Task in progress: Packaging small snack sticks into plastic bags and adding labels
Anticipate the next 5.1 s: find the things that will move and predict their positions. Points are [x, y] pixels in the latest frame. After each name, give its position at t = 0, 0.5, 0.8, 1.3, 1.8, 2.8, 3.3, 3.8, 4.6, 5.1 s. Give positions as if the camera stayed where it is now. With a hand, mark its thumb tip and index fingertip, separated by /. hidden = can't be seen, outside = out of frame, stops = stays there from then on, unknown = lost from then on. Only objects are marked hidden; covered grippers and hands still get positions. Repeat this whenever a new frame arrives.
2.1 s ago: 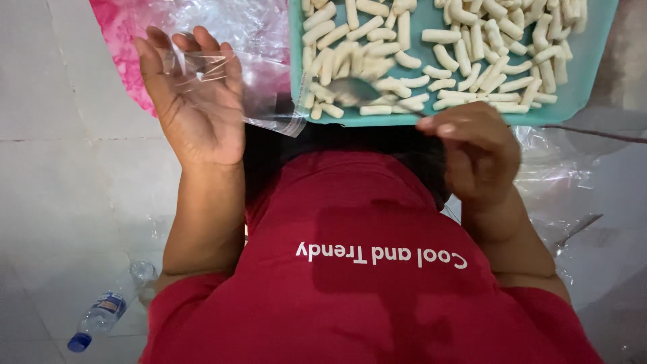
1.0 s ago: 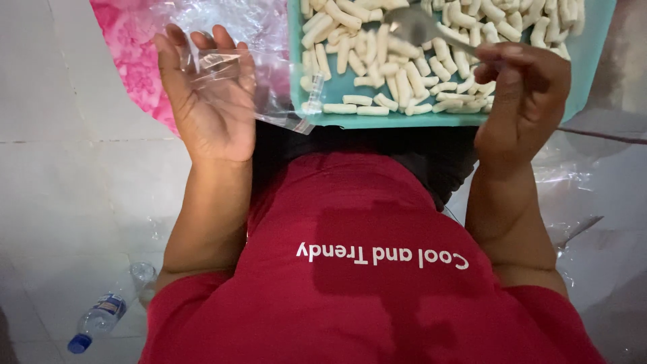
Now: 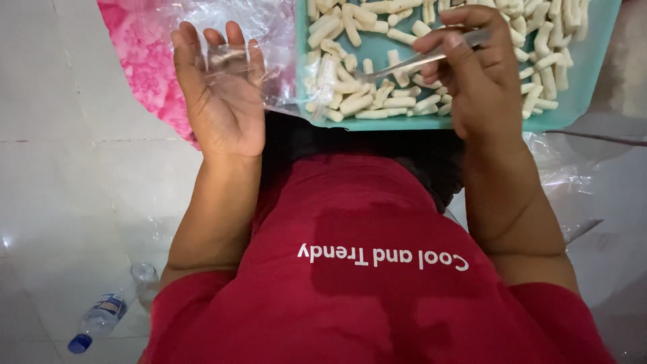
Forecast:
small clear plastic bag: [265, 78] [275, 67] [294, 53] [296, 49] [269, 51] [289, 52] [312, 45] [301, 29] [253, 35] [251, 34]
metal spoon: [404, 65] [483, 47] [452, 60] [502, 49] [409, 59] [498, 27] [447, 38] [450, 57] [429, 27] [402, 63]
left hand: [175, 51]/[186, 27] [192, 35]/[206, 14] [205, 29]/[222, 7] [202, 27]/[223, 9] [176, 29]/[196, 10] [199, 36]/[205, 2] [223, 24]/outside [207, 10]/outside [160, 26]/outside [165, 23]/[191, 3]
right hand: [451, 38]/[452, 16] [574, 23]/[587, 1] [531, 52]/[550, 29] [601, 133]/[610, 113] [461, 48]/[464, 30] outside [510, 28]/[530, 1] [521, 154]/[537, 141] [491, 23]/[491, 11] [447, 31]/[443, 10]

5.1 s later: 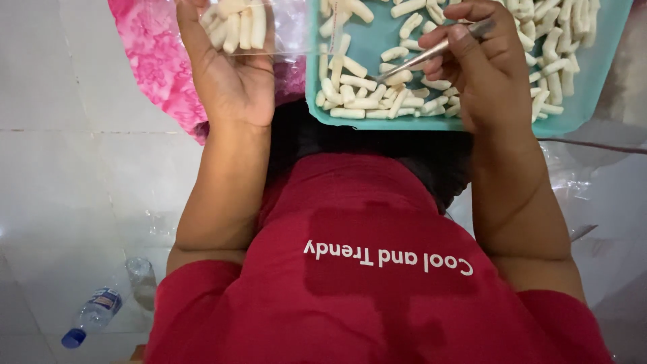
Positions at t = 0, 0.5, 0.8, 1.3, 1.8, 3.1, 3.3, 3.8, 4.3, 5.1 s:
small clear plastic bag: [265, 26] [280, 27] [295, 25] [303, 23] [302, 19] [299, 21] [312, 20] outside outside [439, 30]
metal spoon: [414, 61] [483, 36] [515, 1] [441, 43] [443, 13] [521, 12] outside outside [590, 14] [534, 80]
left hand: [181, 11]/outside [192, 10]/outside [207, 7]/outside [215, 9]/outside [212, 2]/outside [207, 11]/outside [224, 6]/outside outside outside outside
right hand: [461, 31]/[458, 10] [558, 8]/outside outside [509, 127]/[505, 112] [500, 17]/[502, 2] outside outside [545, 80]/[562, 79] [644, 129]/outside [565, 164]/[596, 167]

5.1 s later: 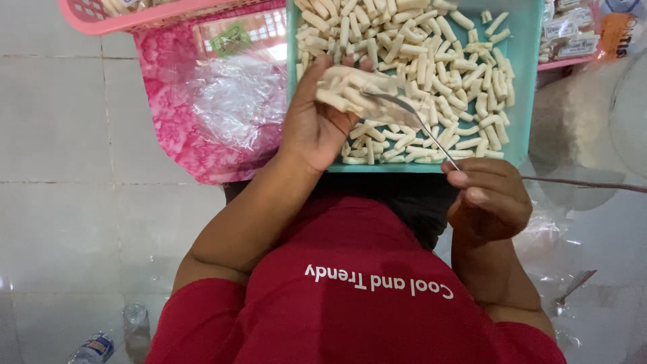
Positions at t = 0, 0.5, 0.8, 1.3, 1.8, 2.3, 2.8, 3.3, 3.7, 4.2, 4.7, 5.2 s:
small clear plastic bag: [366, 96] [344, 93] [328, 92] [320, 73] [328, 55] [364, 73] [353, 81] [390, 101] [375, 92] [380, 78] stops
metal spoon: [427, 129] [425, 137] [426, 148] [408, 110] [419, 70] [512, 103] [465, 132] [447, 134] stops
left hand: [318, 63]/[332, 55] [306, 64]/[308, 41] [294, 64]/[292, 27] [289, 65]/[305, 50] [308, 68]/[335, 66] [346, 55]/[375, 34] [346, 79]/[361, 48] [378, 127]/[387, 102] [337, 116]/[338, 91] [353, 112]/[346, 76] [355, 118]/[354, 85] [354, 110]/[357, 89]
right hand: [465, 192]/[484, 193] [488, 190]/[502, 178] [499, 190]/[516, 175] [495, 175]/[511, 161] [519, 156]/[531, 132] [572, 182]/[585, 168] [488, 161]/[497, 149] [397, 118]/[417, 101] [392, 108]/[412, 57] [383, 111]/[390, 78] [388, 101]/[391, 82] [385, 111]/[393, 75]

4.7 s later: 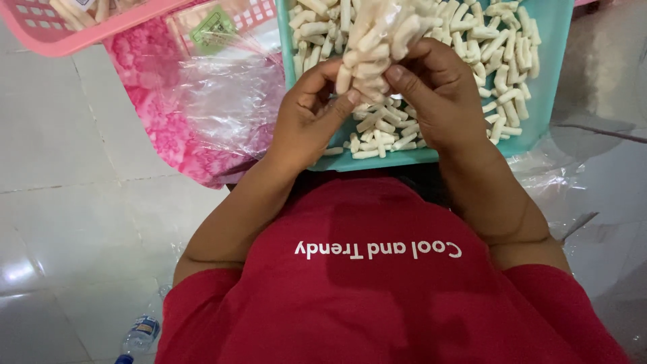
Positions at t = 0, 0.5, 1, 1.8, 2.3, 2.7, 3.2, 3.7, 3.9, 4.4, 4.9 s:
small clear plastic bag: [376, 49] [380, 49] [357, 46] [368, 63] [368, 63] [371, 61] [370, 60] [357, 53] [373, 62] [357, 80] [363, 91]
left hand: [357, 101]/[354, 64] [355, 93]/[357, 68] [348, 80]/[345, 47] [348, 85]/[357, 54] [371, 107]/[364, 55] [360, 109]/[363, 53] [363, 113]/[370, 71] [367, 93]/[361, 60] [367, 96]/[365, 60] [361, 94]/[351, 57] [359, 82]/[367, 51]
right hand: [393, 79]/[395, 56] [390, 91]/[397, 48] [385, 93]/[389, 53] [394, 79]/[394, 59] [395, 70]/[397, 56] [400, 68]/[400, 54] [395, 74]/[396, 61] [376, 99]/[387, 58] [390, 94]/[397, 49] [375, 107]/[385, 59] [382, 94]/[385, 67]

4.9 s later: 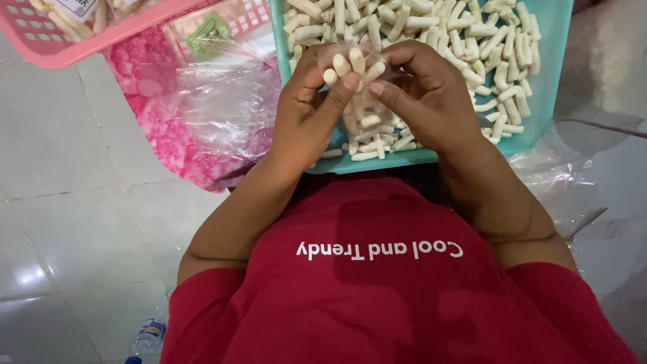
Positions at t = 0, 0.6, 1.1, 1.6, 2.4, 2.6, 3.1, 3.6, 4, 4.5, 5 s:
small clear plastic bag: [359, 89] [358, 88] [356, 92] [351, 96] [337, 99] [348, 85] [355, 111] [355, 129] [354, 145] [361, 132] [366, 134]
left hand: [354, 80]/[362, 49] [352, 80]/[365, 58] [358, 82]/[368, 52] [352, 82]/[361, 54] [342, 80]/[350, 48] [338, 91]/[344, 51] [351, 122]/[351, 90] [347, 120]/[351, 124] [351, 123]/[360, 131] [346, 123]/[359, 110] [361, 142]/[362, 117]
right hand: [379, 92]/[380, 64] [370, 104]/[371, 55] [375, 106]/[381, 67] [373, 102]/[370, 73] [360, 119]/[353, 77] [371, 107]/[367, 70] [374, 109]/[373, 95] [368, 128]/[372, 110] [387, 111]/[384, 77] [391, 109]/[390, 63] [379, 109]/[379, 98]

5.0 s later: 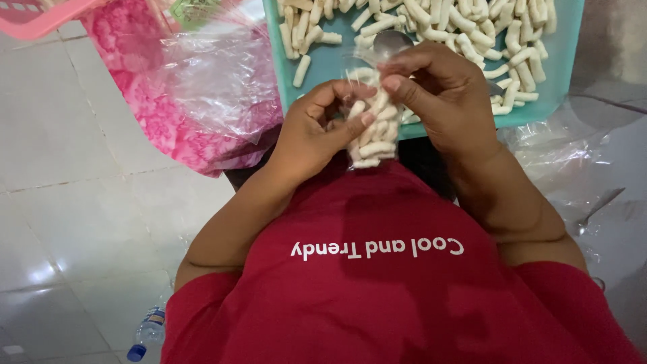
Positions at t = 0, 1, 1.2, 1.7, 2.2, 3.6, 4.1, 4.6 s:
small clear plastic bag: [372, 113] [358, 112] [357, 114] [359, 122] [359, 118] [333, 113] [321, 98] [314, 80]
left hand: [367, 122]/[368, 95] [356, 109]/[352, 93] [352, 102]/[353, 90] [345, 92]/[362, 93] [351, 100]/[358, 93] [345, 155]/[339, 130] [339, 148]/[333, 95] [346, 125]/[335, 70]
right hand: [386, 85]/[386, 72] [376, 108]/[373, 74] [376, 103]/[374, 87] [382, 121]/[377, 92] [384, 117]/[381, 90] [563, 40]/[566, 48] unknown

